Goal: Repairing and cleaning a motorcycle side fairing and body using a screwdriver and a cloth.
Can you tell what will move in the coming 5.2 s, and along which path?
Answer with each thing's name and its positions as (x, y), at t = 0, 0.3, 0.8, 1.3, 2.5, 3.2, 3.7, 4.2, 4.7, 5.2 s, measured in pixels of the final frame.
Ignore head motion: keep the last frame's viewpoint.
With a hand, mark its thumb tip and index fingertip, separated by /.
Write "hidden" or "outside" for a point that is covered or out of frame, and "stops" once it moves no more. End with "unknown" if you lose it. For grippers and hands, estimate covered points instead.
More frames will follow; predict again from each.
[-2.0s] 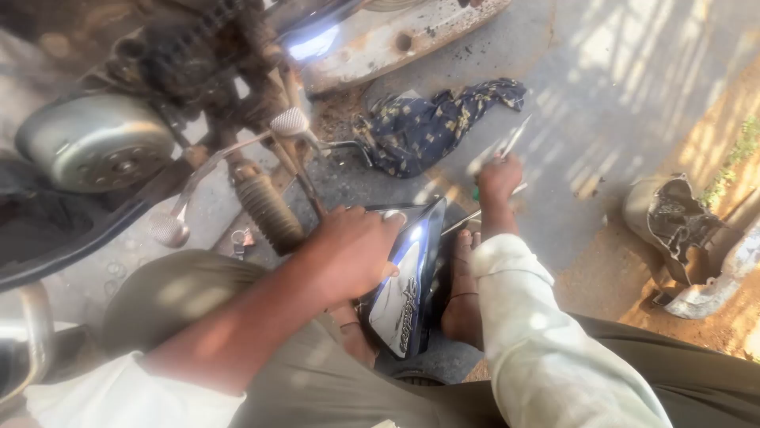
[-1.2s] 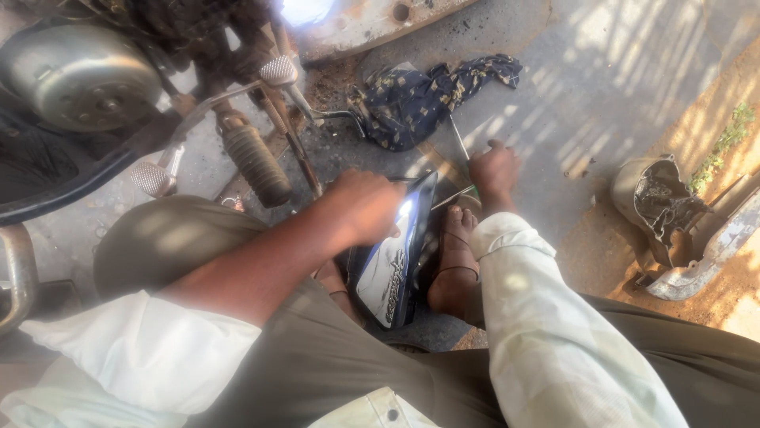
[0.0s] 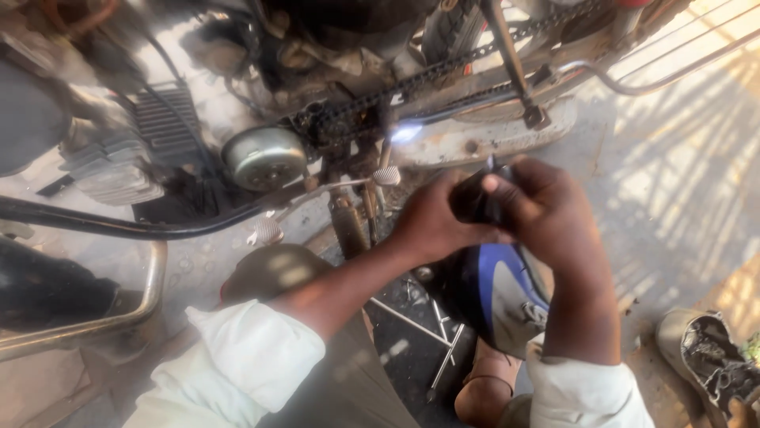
black and blue Splendor+ side fairing: (496, 271) (482, 214) (481, 181) (480, 149) (450, 164) (470, 177) (480, 178) (453, 168) (493, 165) (469, 120)
dark patterned cloth: hidden hidden hidden (580, 190) (496, 181) (440, 158) (462, 146) (572, 178) (624, 160) (555, 140)
left hand: (505, 239)/(472, 187) (429, 177)/(416, 162) (415, 160)/(414, 154) (409, 150)/(401, 135) (351, 147)/(392, 152) (380, 156)/(406, 159) (382, 163)/(407, 165) (372, 138)/(391, 134) (436, 220)/(436, 181) (426, 184)/(427, 151)
right hand: (490, 181)/(500, 185) (630, 155)/(624, 145) (485, 236)/(490, 231) (600, 172)/(592, 168) (487, 224)/(474, 215) (382, 248)/(404, 161) (403, 211)/(404, 149) (579, 130)/(589, 155) (661, 88)/(638, 118) (577, 134)/(582, 118)

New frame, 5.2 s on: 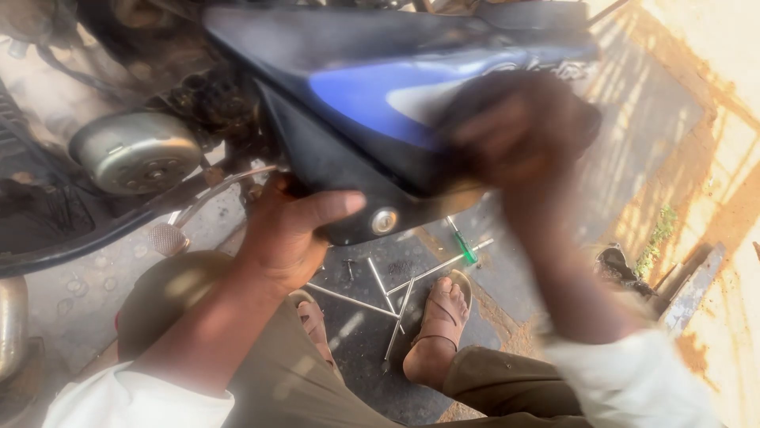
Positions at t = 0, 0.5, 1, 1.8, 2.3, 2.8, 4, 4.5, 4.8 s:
black and blue Splendor+ side fairing: (398, 107) (395, 119) (391, 99) (419, 147) (466, 131) (463, 117) (401, 124) (401, 153) (407, 144)
dark patterned cloth: (505, 125) (517, 150) (531, 171) (459, 235) hidden hidden (523, 210) (485, 209) (489, 191)
left hand: (352, 203)/(349, 150) (349, 217)/(344, 147) (328, 202)/(315, 136) (342, 199)/(350, 149) (334, 224)/(352, 174) (345, 190)/(362, 150) (344, 211)/(339, 159) (355, 242)/(342, 184) (369, 237)/(351, 173)
right hand: (529, 113)/(530, 90) (565, 84)/(568, 83) (597, 92)/(606, 98) (496, 181)/(498, 160) (435, 244)/(447, 225) (477, 198)/(476, 196) (588, 182)/(565, 186) (524, 201)/(533, 200) (524, 192)/(517, 203)

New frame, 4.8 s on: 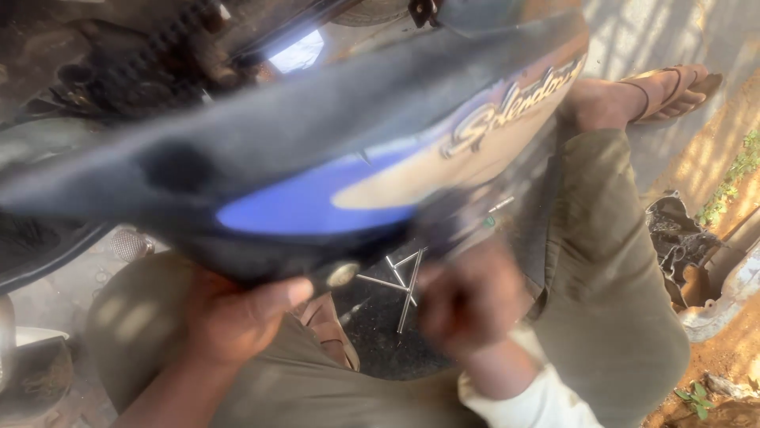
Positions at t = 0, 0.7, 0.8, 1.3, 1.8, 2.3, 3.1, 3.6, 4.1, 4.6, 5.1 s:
black and blue Splendor+ side fairing: (344, 160) (347, 188) (359, 194) (406, 250) (416, 262) (404, 209) (396, 217) (509, 227) (476, 331) (369, 336) (352, 310)
dark patterned cloth: (451, 226) (506, 201) (470, 232) (487, 206) (553, 169) (469, 232) (522, 209) (550, 197) (567, 189) (486, 179) (410, 167)
left hand: (297, 291)/(270, 210) (284, 301)/(272, 265) (296, 300)/(289, 268) (333, 334)/(331, 285) (325, 352)/(335, 298) (391, 283)/(376, 178) (393, 254)/(404, 229) (477, 232)/(473, 232) (487, 374)/(509, 278) (367, 316)/(384, 261) (361, 281)/(386, 230)
right hand: (495, 234)/(489, 241) (470, 256)/(483, 235) (432, 289)/(454, 270) (513, 183)/(512, 186) (568, 162)/(552, 159) (502, 185)/(505, 178) (617, 174)/(598, 157) unknown

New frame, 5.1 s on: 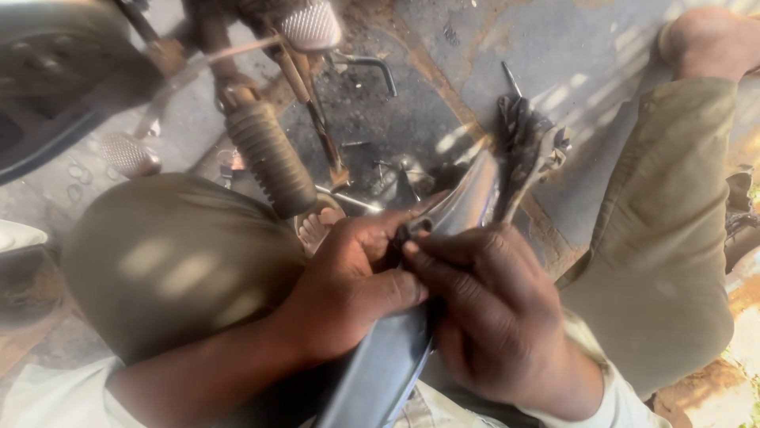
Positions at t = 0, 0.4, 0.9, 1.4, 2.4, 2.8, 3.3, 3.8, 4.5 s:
black and blue Splendor+ side fairing: (404, 315) (396, 325) (380, 329) (342, 360) (356, 337) (360, 330) (324, 316) (310, 270) (296, 278)
dark patterned cloth: (520, 155) (483, 158) (488, 169) (536, 213) (629, 295) (639, 295) (578, 250) (571, 260) (538, 269)
left hand: (423, 286)/(455, 219) (407, 297)/(452, 234) (387, 304)/(445, 243) (345, 279)/(414, 254) unknown
right hand: (467, 272)/(428, 241) (462, 240)/(451, 238) (522, 216)/(504, 216) (524, 252)/(505, 228) (462, 404)/(460, 394) outside (477, 317)/(474, 292) (462, 309)/(465, 306) (410, 344)/(410, 329)

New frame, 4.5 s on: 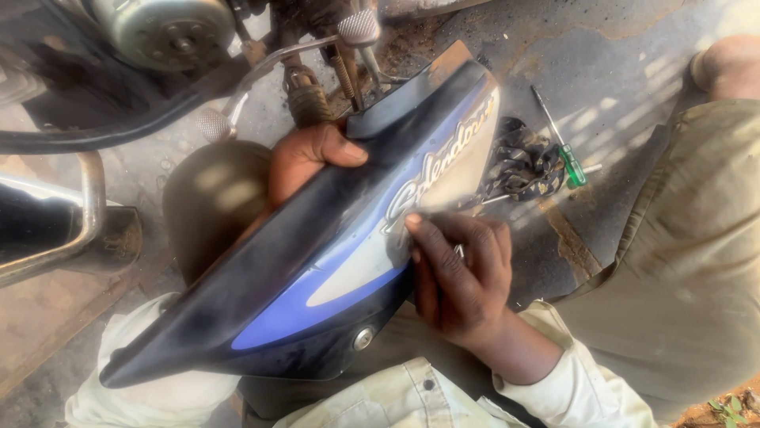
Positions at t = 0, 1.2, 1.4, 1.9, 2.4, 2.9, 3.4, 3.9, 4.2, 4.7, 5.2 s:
black and blue Splendor+ side fairing: (344, 238) (332, 250) (329, 245) (328, 240) (332, 245) (325, 241) (346, 241) (343, 234) (343, 195) (539, 156) (580, 109)
dark patterned cloth: (520, 169) (502, 160) (502, 162) (499, 162) (505, 165) (508, 163) (524, 157) (519, 155) (631, 28) stops
left hand: (326, 236)/(359, 224) (335, 151)/(385, 135) (337, 147)/(392, 140) (332, 137)/(385, 129) (339, 146)/(387, 143) (337, 150)/(389, 137) (338, 158)/(398, 147) (322, 163)/(361, 163) (306, 114)/(365, 99) (367, 66)/(385, 57) (350, 86)/(341, 34)
right hand: (421, 239)/(416, 215) (420, 257)/(400, 212) (425, 254)/(403, 198) (423, 285)/(402, 202) (433, 309)/(408, 232) (432, 303)/(406, 213) (475, 227)/(461, 153) (477, 215)/(466, 207) (520, 307)/(525, 203) (562, 245)/(598, 164) (698, 165)/(660, 163)

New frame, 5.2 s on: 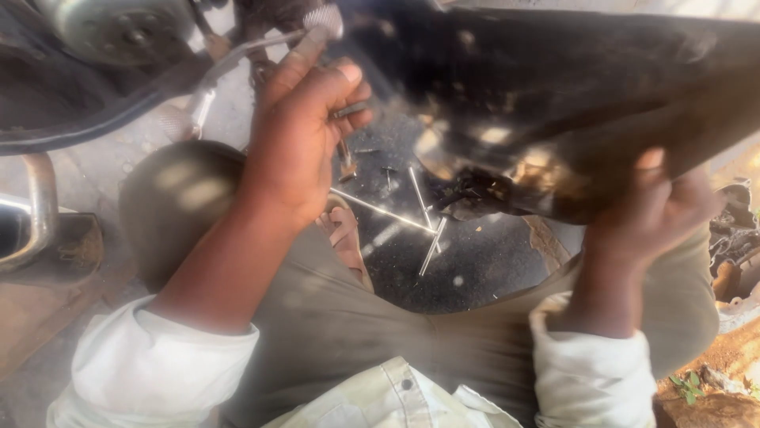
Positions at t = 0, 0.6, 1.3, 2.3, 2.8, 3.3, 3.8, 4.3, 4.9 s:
black and blue Splendor+ side fairing: (552, 107) (467, 136) (409, 142) (333, 115) (400, 147) (417, 212) (414, 222) (425, 200) (425, 187)
green-handled screwdriver: hidden hidden hidden (525, 139) (571, 73) (531, 77) (582, 68) (524, 119) hidden
dark patterned cloth: (475, 193) (475, 193) (475, 193) (475, 193) (475, 193) (475, 193) (538, 15) (402, 119) (401, 104)
left hand: (346, 78)/(329, 32) (278, 205)/(332, 156) (215, 136)/(223, 93) (208, 90)/(221, 72) (404, 197)/(406, 102) (415, 252)/(438, 162) (405, 266)/(436, 189) (425, 244)/(438, 171) (413, 240)/(434, 163)
right hand: (648, 156)/(613, 159) (646, 158)/(629, 147) (516, 131)/(500, 137) (524, 148)/(529, 126) (570, 75)/(606, 53) (532, 85)/(523, 78) (566, 72)/(544, 65) (481, 127)/(461, 123) (445, 156)/(437, 178)

